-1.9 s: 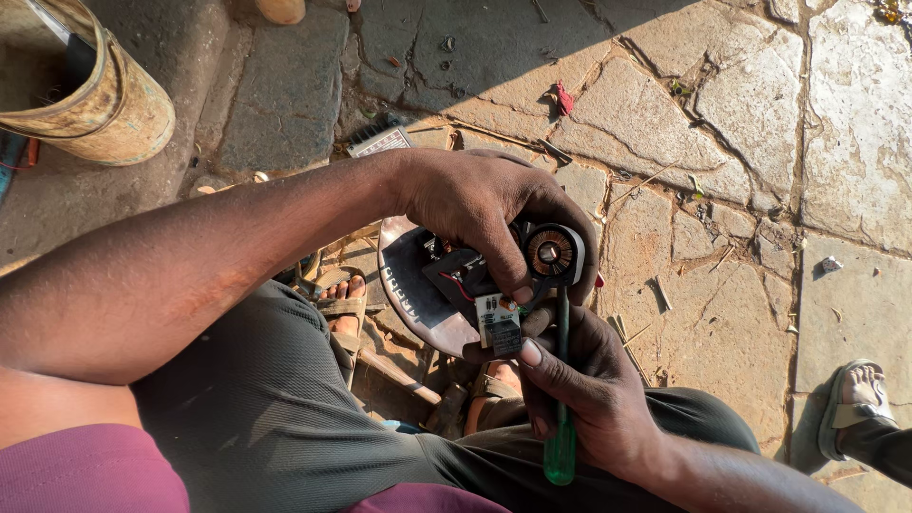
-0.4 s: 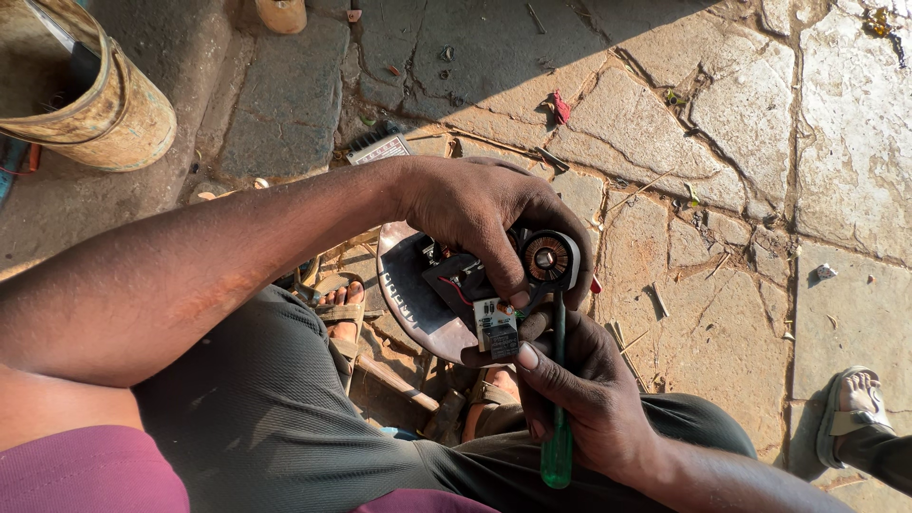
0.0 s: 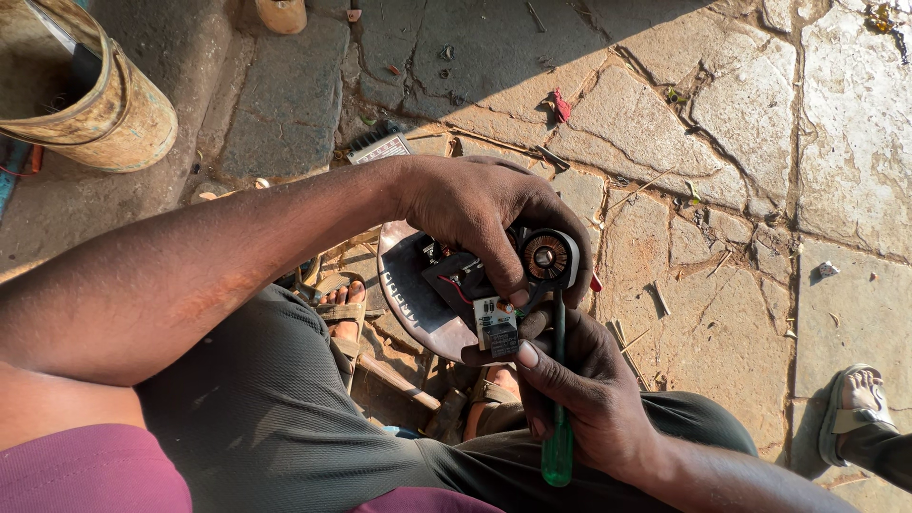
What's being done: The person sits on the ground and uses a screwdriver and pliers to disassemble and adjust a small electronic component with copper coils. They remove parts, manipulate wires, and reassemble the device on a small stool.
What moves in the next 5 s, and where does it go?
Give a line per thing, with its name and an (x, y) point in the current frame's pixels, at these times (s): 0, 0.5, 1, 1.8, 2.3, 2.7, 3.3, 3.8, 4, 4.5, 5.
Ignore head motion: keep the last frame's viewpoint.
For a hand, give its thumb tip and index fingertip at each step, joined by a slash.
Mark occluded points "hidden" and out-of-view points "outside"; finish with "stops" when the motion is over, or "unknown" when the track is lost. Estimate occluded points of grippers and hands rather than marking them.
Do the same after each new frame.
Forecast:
green-handled screwdriver: (559, 388) (558, 387) (558, 387) (556, 386) (556, 386) (555, 387) (555, 386) (564, 351) (572, 280) (629, 224) (624, 246)
black plastic coil housing: (527, 264) (526, 265) (527, 264) (525, 264) (525, 264) (525, 264) (524, 264) (532, 230) (450, 146) (435, 112) (491, 148)
copper wire ring coil: (546, 256) (545, 258) (544, 257) (543, 258) (542, 258) (542, 258) (540, 258) (534, 224) (458, 128) (457, 76) (522, 100)
black three-cap cover with circuit board: (496, 325) (495, 326) (495, 325) (493, 325) (493, 325) (493, 325) (492, 326) (496, 295) (489, 217) (542, 193) (521, 211)
left hand: (514, 308)/(581, 291) (513, 310)/(583, 293) (511, 308)/(581, 291) (510, 310)/(579, 293) (510, 310)/(575, 296) (511, 310)/(579, 293) (510, 310)/(576, 290) (500, 263)/(570, 233) (473, 191)/(496, 146) (500, 137)/(508, 107) (494, 22)/(562, 102)
right hand: (530, 349)/(524, 343) (527, 350)/(521, 344) (526, 348)/(523, 340) (525, 351)/(519, 343) (526, 350)/(522, 339) (527, 349)/(522, 338) (524, 348)/(520, 344) (530, 321)/(523, 296) (561, 245)/(541, 210) (580, 226)/(569, 201) (582, 238)/(572, 223)

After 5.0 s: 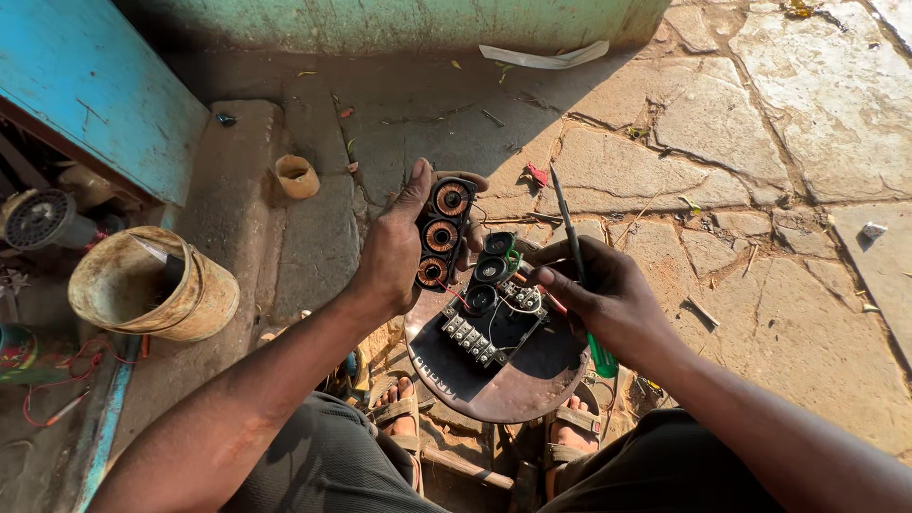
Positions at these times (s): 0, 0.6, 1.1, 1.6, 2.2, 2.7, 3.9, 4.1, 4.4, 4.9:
green-handled screwdriver: (580, 271) (540, 282) (537, 301) (543, 307) (524, 300) (528, 299) (508, 287) (505, 283) (524, 288) (535, 290)
black plastic coil housing: (443, 234) (441, 231) (454, 229) (473, 223) (466, 220) (463, 222) (467, 238) (463, 232) (457, 229) (457, 228)
copper wire ring coil: (452, 198) (451, 201) (462, 211) (467, 209) (472, 206) (468, 209) (464, 203) stops
black three-cap cover with circuit board: (492, 269) (470, 259) (475, 258) (479, 255) (489, 245) (481, 252) (503, 252) (504, 245) (492, 241) (486, 243)
left hand: (415, 163)/(482, 189) (427, 178)/(475, 180) (446, 187)/(486, 187) (477, 208)/(491, 203) (451, 194)/(480, 203) (456, 187)/(485, 203) (439, 196)/(464, 195) (430, 187)/(474, 200) (430, 178)/(471, 191) (433, 176)/(476, 194)
right hand: (541, 275)/(538, 267) (536, 302)/(526, 254) (530, 319)/(514, 276) (540, 318)/(515, 279) (518, 315)/(503, 273) (525, 312)/(508, 275) (502, 308)/(496, 262) (507, 305)/(498, 257) (519, 304)/(508, 261) (520, 308)/(510, 281)

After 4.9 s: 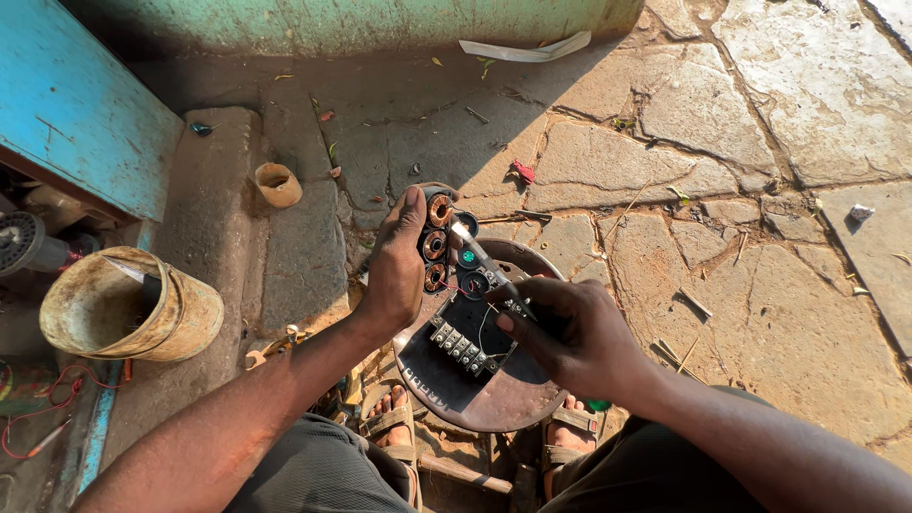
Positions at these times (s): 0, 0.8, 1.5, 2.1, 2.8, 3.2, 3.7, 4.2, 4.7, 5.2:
green-handled screwdriver: (520, 304) (527, 244) (530, 240) (531, 249) (551, 285) (552, 299) (553, 308) (556, 315) (558, 318) (561, 307)
black plastic coil housing: (436, 242) (475, 269) (478, 271) (456, 252) (472, 273) (471, 284) (466, 304) (469, 324) (468, 326) (454, 297)
copper wire ring coil: (440, 211) (490, 245) (494, 247) (489, 247) (505, 276) (507, 301) (507, 321) (507, 339) (509, 344) (508, 322)
black three-cap cover with circuit board: (467, 256) (496, 292) (501, 296) (475, 285) (478, 316) hidden hidden hidden hidden (493, 338)
left hand: (407, 189)/(455, 205) (451, 265)/(468, 221) (450, 273)/(473, 223) (442, 233)/(461, 217) (465, 272)/(485, 237) (464, 292)/(484, 246) (455, 321)/(481, 268) (456, 337)/(489, 276) (458, 341)/(489, 277) (432, 276)/(480, 256)
right hand: (505, 323)/(495, 294) (494, 270)/(509, 236) (496, 270)/(512, 232) (505, 273)/(514, 227) (528, 292)/(517, 264) (522, 327)/(518, 282) (520, 351)/(522, 297) (523, 357)/(525, 320) (523, 358)/(529, 328) (528, 354)/(522, 302)

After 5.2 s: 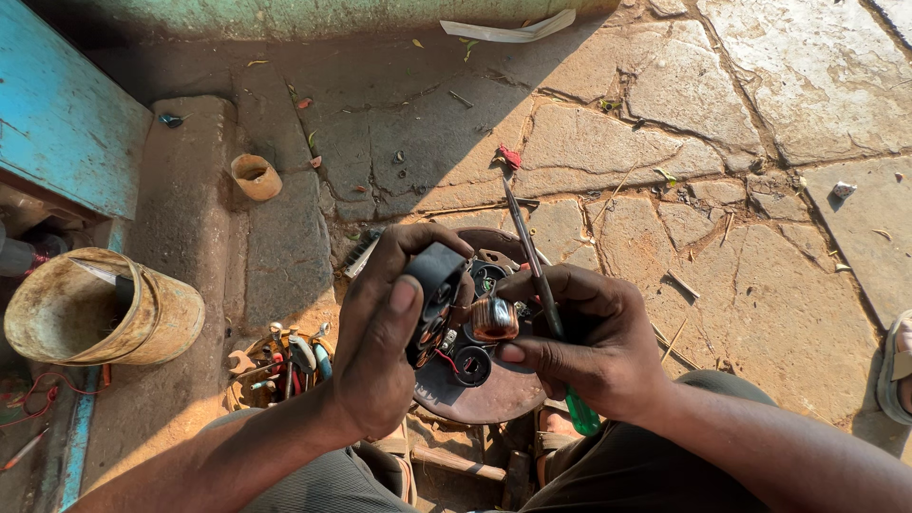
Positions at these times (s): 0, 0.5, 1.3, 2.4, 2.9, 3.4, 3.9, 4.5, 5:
green-handled screwdriver: (547, 302) (547, 296) (556, 284) stops
copper wire ring coil: (493, 319) (502, 296) (507, 284) (495, 299) (496, 309) (495, 302) (497, 296) (497, 297) (501, 285)
black three-cap cover with circuit board: (475, 342) (475, 336) (467, 323) (471, 314) (475, 322) (475, 328) stops
left hand: (407, 280)/(461, 253) (420, 297)/(439, 260) (404, 247)/(460, 249) (405, 253)/(455, 232) (409, 265)/(463, 244) (396, 250)/(454, 240) (398, 289)/(409, 242) (397, 293)/(411, 246) (403, 272)/(419, 232)
right hand: (514, 353)/(507, 297) (523, 315)/(498, 269) (542, 296)/(502, 257) (515, 324)/(500, 272) (515, 334)/(508, 281) (517, 329)/(508, 278) (524, 310)/(506, 270) (523, 309)/(505, 272) (529, 296)/(511, 265)

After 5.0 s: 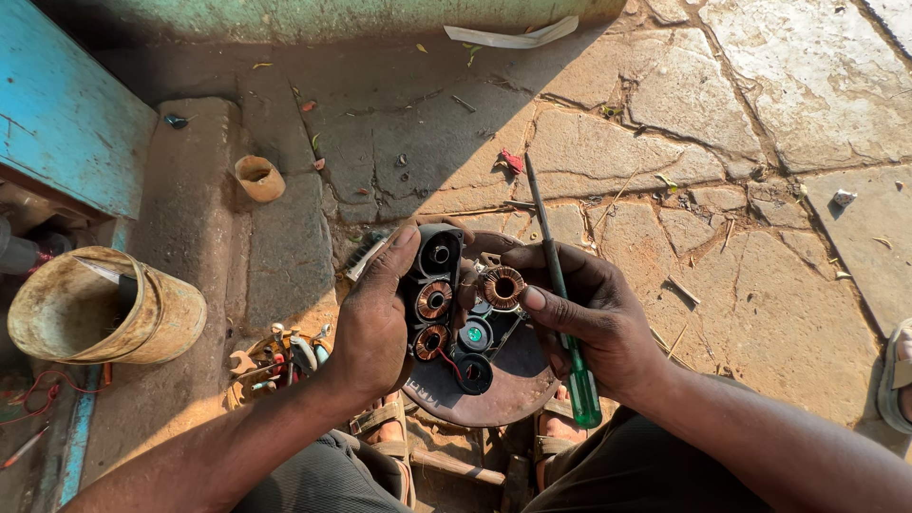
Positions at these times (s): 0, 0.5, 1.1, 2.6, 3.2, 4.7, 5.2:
green-handled screwdriver: (559, 288) (565, 281) (560, 278) (505, 325) (498, 357) (538, 351) (551, 316)
black plastic coil housing: (435, 294) (437, 300) (441, 302) (403, 267) (404, 259) (402, 261) (452, 324)
copper wire ring coil: (503, 286) (509, 272) (503, 269) (443, 222) (436, 211) (440, 216) (505, 323)
black three-cap cover with circuit board: (475, 335) (476, 349) (474, 353) (434, 305) (423, 286) (433, 291) (453, 392)
left hand: (406, 272)/(422, 233) (411, 232)/(481, 250) (432, 237)/(488, 250) (362, 197)/(441, 209) (374, 219)/(430, 202) (368, 205)/(433, 207) (481, 359)/(502, 308)
right hand: (531, 297)/(513, 266) (539, 278)/(520, 260) (535, 271)/(518, 257) (520, 342)/(496, 291) (497, 372)/(466, 326) (519, 346)/(488, 296) (518, 351)/(504, 291)

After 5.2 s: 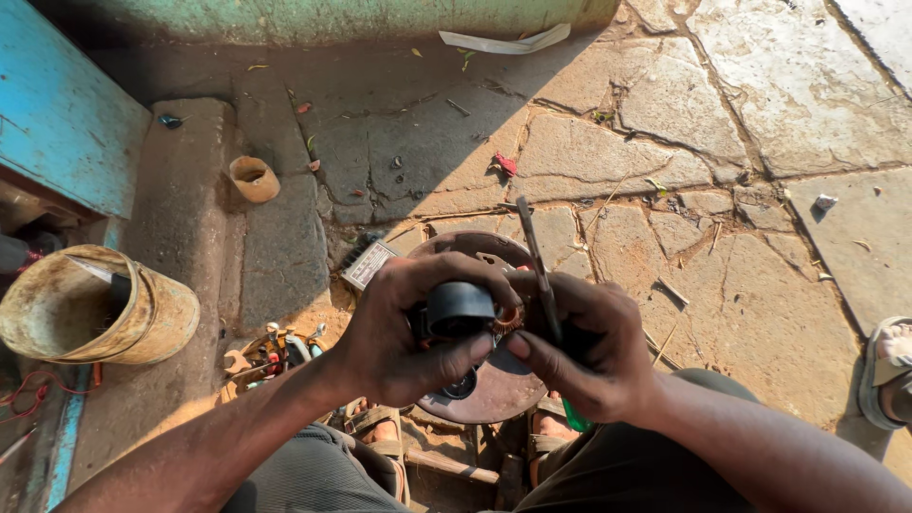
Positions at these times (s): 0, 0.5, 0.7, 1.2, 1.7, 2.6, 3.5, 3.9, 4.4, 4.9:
green-handled screwdriver: (550, 308) (548, 316) (552, 296) (552, 306) (554, 307) (560, 290) (562, 289) (556, 289) (549, 290) (543, 290)
black plastic coil housing: (456, 313) (444, 328) (447, 322) (441, 320) (442, 323) (436, 310) (443, 310) (439, 304) stops
copper wire ring coil: (506, 315) (500, 337) (507, 303) (500, 324) (503, 329) (508, 298) (505, 297) (502, 285) (498, 272) (495, 273)
black three-cap cover with circuit board: (457, 379) (448, 394) (462, 377) (466, 371) (464, 376) (462, 351) (468, 347) (465, 343) (468, 354) (470, 361)
left hand: (484, 347)/(505, 298) (466, 369)/(499, 297) (437, 270)/(491, 267) (420, 253)/(480, 259) (421, 249)/(482, 258) (433, 267)/(483, 259) (443, 261)/(489, 257) (437, 253)/(474, 253) (445, 242)/(482, 255) (450, 237)/(494, 259)
right hand: (518, 342)/(505, 284) (514, 364)/(510, 299) (512, 334)/(506, 279) (507, 354)/(507, 293) (507, 358)/(511, 301) (517, 330)/(512, 276) (519, 326)/(515, 274) (521, 308)/(511, 265) (522, 272)/(506, 273) (521, 260)/(504, 280)

